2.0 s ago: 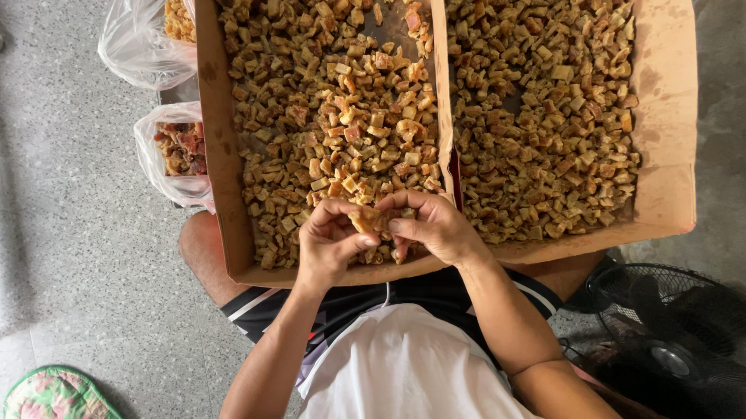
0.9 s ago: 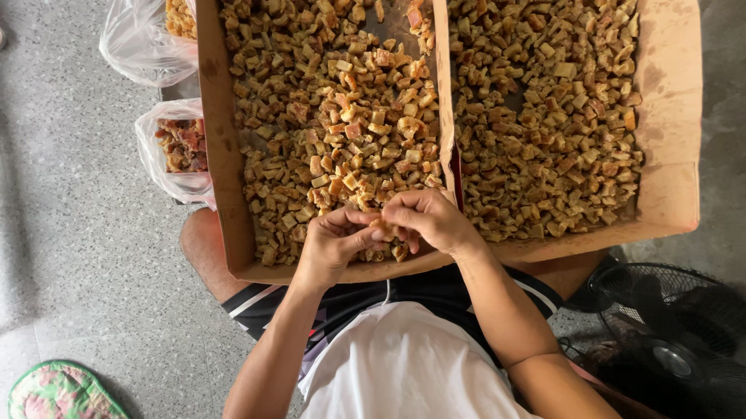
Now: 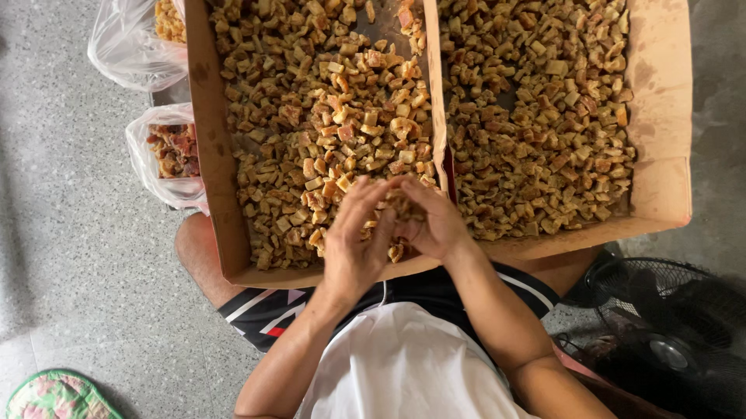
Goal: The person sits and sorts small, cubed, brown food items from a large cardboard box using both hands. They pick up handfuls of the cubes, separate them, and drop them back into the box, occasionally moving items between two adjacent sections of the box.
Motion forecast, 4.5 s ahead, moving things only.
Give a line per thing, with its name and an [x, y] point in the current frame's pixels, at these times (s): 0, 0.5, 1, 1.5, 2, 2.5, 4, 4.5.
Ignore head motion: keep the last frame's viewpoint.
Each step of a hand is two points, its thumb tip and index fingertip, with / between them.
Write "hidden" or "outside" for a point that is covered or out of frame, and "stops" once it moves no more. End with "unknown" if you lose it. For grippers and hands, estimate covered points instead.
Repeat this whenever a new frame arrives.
clump of brown food cubes: hidden hidden [371, 157] [369, 203] [368, 207] [366, 208] [374, 212] [383, 207]
left hand: [391, 214]/[387, 184] [338, 214]/[320, 199] [341, 196]/[334, 172] [362, 218]/[357, 183] [375, 229]/[362, 187] [370, 223]/[362, 193] [355, 214]/[365, 197] [294, 187]/[344, 171]
right hand: [412, 183]/[394, 188] [465, 140]/[464, 117] [373, 165]/[376, 152] [383, 226]/[380, 188] [387, 222]/[374, 194] [389, 203]/[380, 195] [392, 198]/[375, 192] [413, 182]/[391, 176]

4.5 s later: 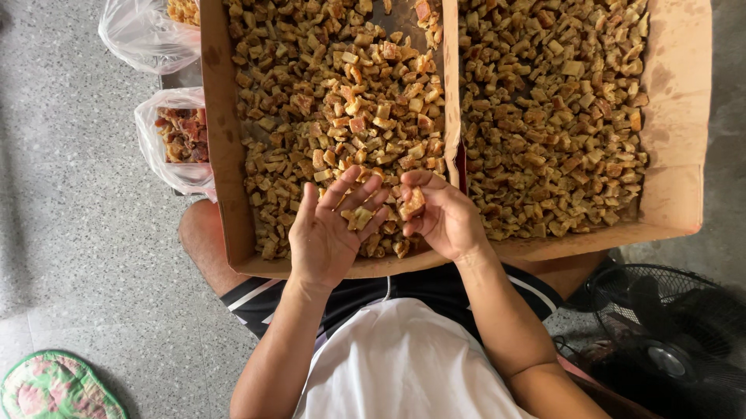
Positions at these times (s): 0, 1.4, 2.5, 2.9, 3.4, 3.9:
left hand: [306, 186]/[358, 171] [371, 212]/[374, 195] [392, 229]/[385, 207] [343, 212]/[351, 198] [404, 235]/[390, 207] [372, 216]/[386, 222]
right hand: [428, 185]/[405, 178] [397, 222]/[391, 206] [400, 217]/[392, 211] [422, 184]/[401, 181] [432, 190]/[406, 175] [401, 220]/[391, 200]

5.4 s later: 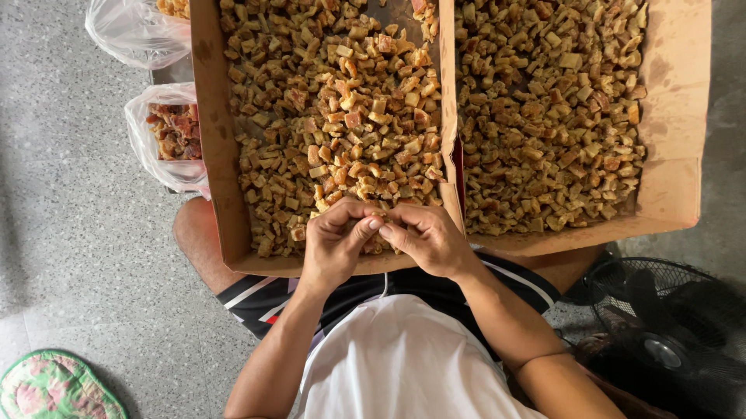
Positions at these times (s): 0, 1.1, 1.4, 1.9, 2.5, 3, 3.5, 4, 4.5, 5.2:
handful of brown food cubes: hidden hidden hidden [367, 198] [377, 193] [389, 199] [387, 203] [389, 211] [383, 208] [369, 213]
left hand: [377, 220]/[379, 219] [368, 210]/[326, 174] [349, 196]/[340, 192] [331, 191]/[338, 178] [328, 195]/[345, 166] [337, 203]/[349, 167] [321, 190]/[338, 185] [377, 218]/[371, 186] [336, 193]/[344, 188] [360, 207]/[355, 211]
right hand: [384, 230]/[380, 233] [511, 146]/[530, 123] [382, 227]/[390, 160] [363, 213]/[363, 185] [422, 173]/[395, 159] [433, 168]/[399, 163] [425, 180]/[392, 166] [416, 179]/[374, 170] [417, 198]/[375, 168] [381, 208]/[372, 198]

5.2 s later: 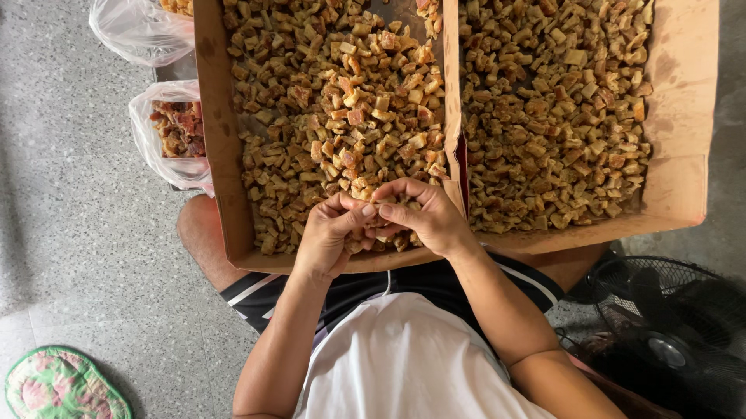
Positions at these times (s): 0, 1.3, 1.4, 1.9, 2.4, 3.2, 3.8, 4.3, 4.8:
handful of brown food cubes: [375, 213] [388, 203] [384, 200] [388, 207] [432, 197] hidden hidden hidden hidden
handful of brown food cubes: hidden hidden hidden hidden hidden hidden [357, 209] [385, 198] [387, 200]
left hand: [366, 206]/[361, 211] [367, 202]/[376, 201] [358, 199]/[361, 211] [370, 214]/[368, 209] [362, 196]/[369, 179] [307, 179]/[298, 176] [309, 186]/[319, 172] [331, 182]/[348, 168] [318, 187]/[342, 172]
right hand: [387, 208]/[377, 198] [422, 174]/[386, 163] [421, 177]/[389, 173] [409, 194]/[389, 187] [448, 162]/[432, 173] [371, 226]/[328, 197] [354, 230]/[351, 196] [420, 222]/[378, 156] [427, 166]/[386, 154]

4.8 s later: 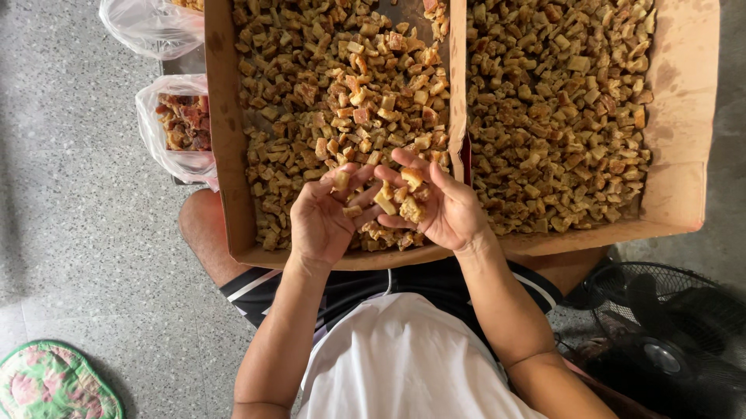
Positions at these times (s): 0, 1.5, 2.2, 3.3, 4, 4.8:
left hand: [328, 182]/[352, 168] [341, 183]/[346, 185] [348, 191]/[349, 186] [385, 205]/[401, 191] [359, 189]/[351, 165] [354, 188]/[339, 157]
right hand: [438, 163]/[397, 150] [426, 167]/[397, 147] [426, 174]/[396, 167] [415, 164]/[397, 165] [383, 129]/[397, 91] [357, 180]/[357, 170]

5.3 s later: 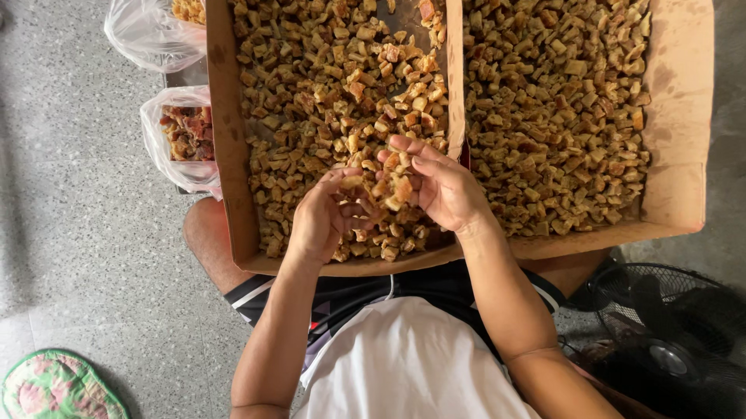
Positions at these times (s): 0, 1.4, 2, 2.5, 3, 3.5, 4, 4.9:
handful of brown food cubes: [385, 184] [381, 194] [376, 203] [357, 196] [301, 209] [319, 214] [385, 196] [359, 203]
left hand: [333, 177]/[359, 172] [367, 194]/[377, 183] [329, 180]/[368, 171] [332, 175]/[363, 172] [277, 178]/[297, 188] [303, 181]/[324, 185] [358, 187]/[362, 171] [356, 208]/[354, 186]
right hand: [417, 159]/[393, 140] [387, 196]/[381, 183] [406, 179]/[378, 161] [357, 213]/[353, 177] [349, 229]/[349, 178] [379, 202]/[377, 179] [421, 165]/[381, 160] [399, 185]/[379, 186]

